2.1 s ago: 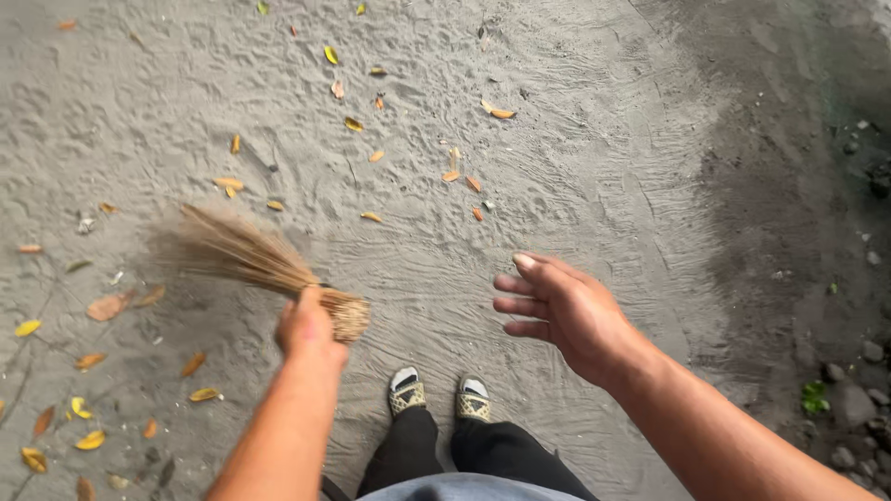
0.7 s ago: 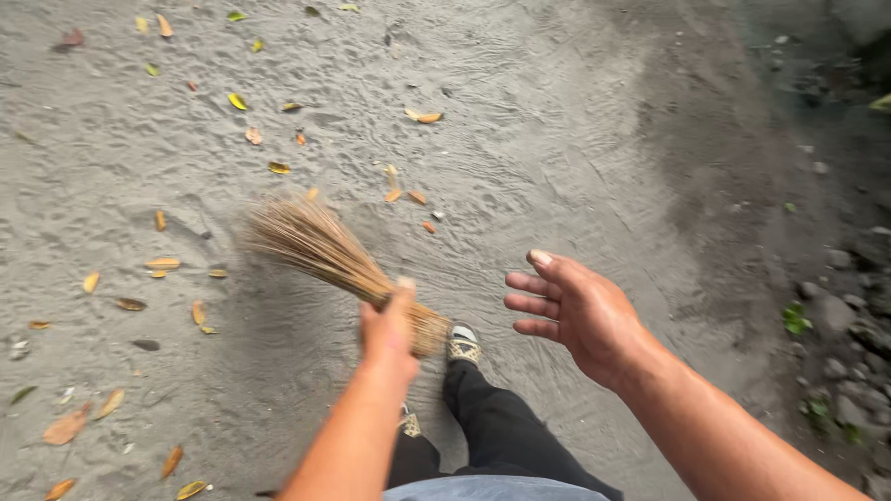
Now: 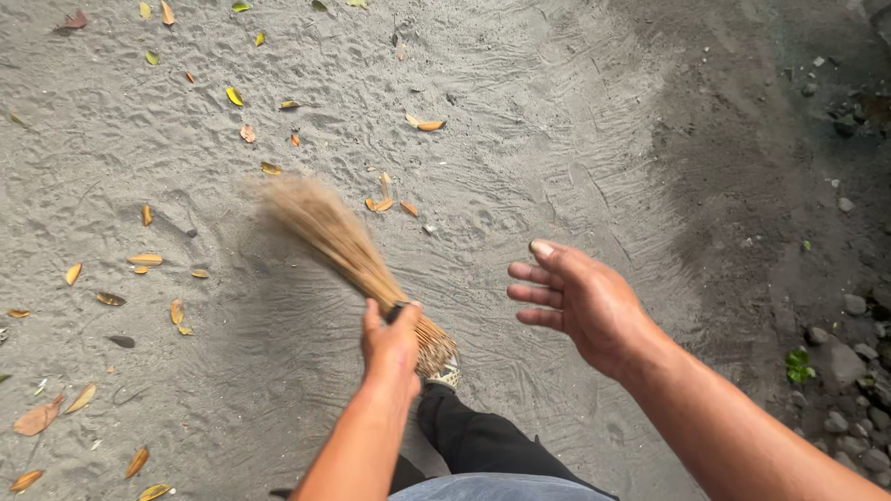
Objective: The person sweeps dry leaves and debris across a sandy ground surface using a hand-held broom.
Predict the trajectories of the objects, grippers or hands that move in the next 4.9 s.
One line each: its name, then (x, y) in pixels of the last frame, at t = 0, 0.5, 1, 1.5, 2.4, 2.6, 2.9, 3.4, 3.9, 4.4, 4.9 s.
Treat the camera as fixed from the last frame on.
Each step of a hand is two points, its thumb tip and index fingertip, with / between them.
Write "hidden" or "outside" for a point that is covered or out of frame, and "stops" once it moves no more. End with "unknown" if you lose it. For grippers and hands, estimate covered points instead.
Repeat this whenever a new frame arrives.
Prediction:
straw hand broom: (359, 269) (338, 237) (375, 215) (360, 308) (241, 325) (204, 317) (327, 297) (245, 275) (116, 284) (223, 240) (326, 193)
left hand: (413, 305)/(365, 302) (404, 265)/(369, 266) (406, 221)/(405, 228) (375, 324)/(365, 325) (283, 330)/(279, 333) (261, 323)/(243, 332) (308, 317)/(331, 319) (290, 305)/(276, 303) (208, 291)/(172, 306) (225, 251)/(233, 256) (313, 209)/(328, 214)
right hand: (541, 244)/(534, 244) (553, 211)/(543, 215) (567, 208)/(554, 210) (472, 211)/(465, 212) (456, 250)/(449, 250) (433, 257)/(428, 260) (390, 249)/(387, 253) (377, 200)/(382, 208) (315, 191)/(327, 198) (342, 108)/(353, 142) (389, 115)/(395, 146)

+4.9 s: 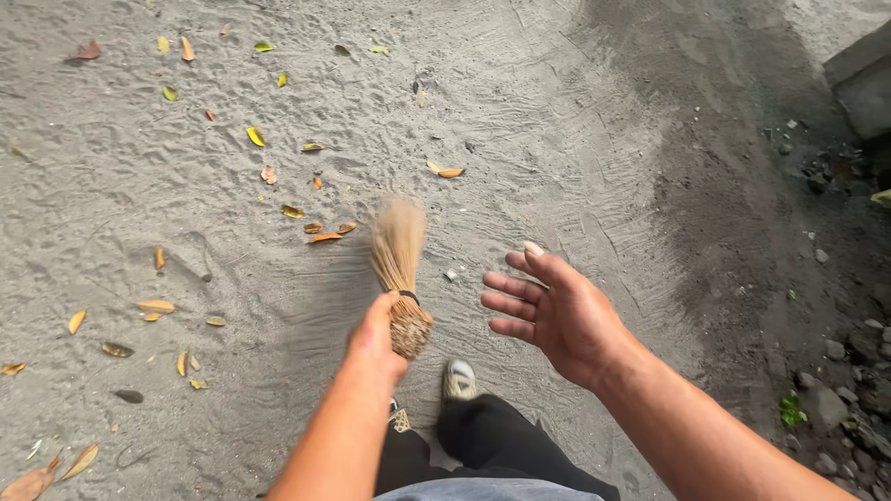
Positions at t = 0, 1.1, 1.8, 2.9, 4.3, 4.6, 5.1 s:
straw hand broom: (401, 276) (363, 214) (439, 187) (482, 148) (308, 158) (314, 173) (224, 193)
left hand: (391, 294)/(400, 295) (420, 232)/(397, 240) (494, 209)/(459, 217) (503, 153)/(489, 160) (324, 162)/(332, 170) (344, 178)/(331, 189) (313, 201)/(277, 223)
right hand: (534, 249)/(510, 258) (594, 126)/(566, 148) (627, 118)/(595, 141) (656, 96)/(625, 121) (512, 47)/(496, 77) (445, 42)/(432, 70) (425, 59)/(415, 85)

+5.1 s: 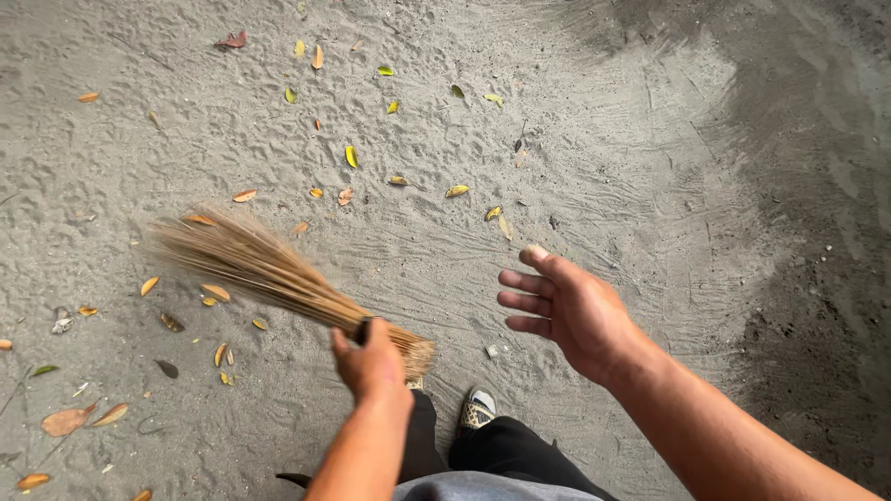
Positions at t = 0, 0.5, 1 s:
straw hand broom: (295, 288) (354, 311) (436, 353)
left hand: (376, 322)/(336, 323) (397, 333)/(393, 336) (445, 364)/(445, 365)
right hand: (541, 253)/(520, 255) (595, 266)/(560, 264) (621, 300)/(585, 294)

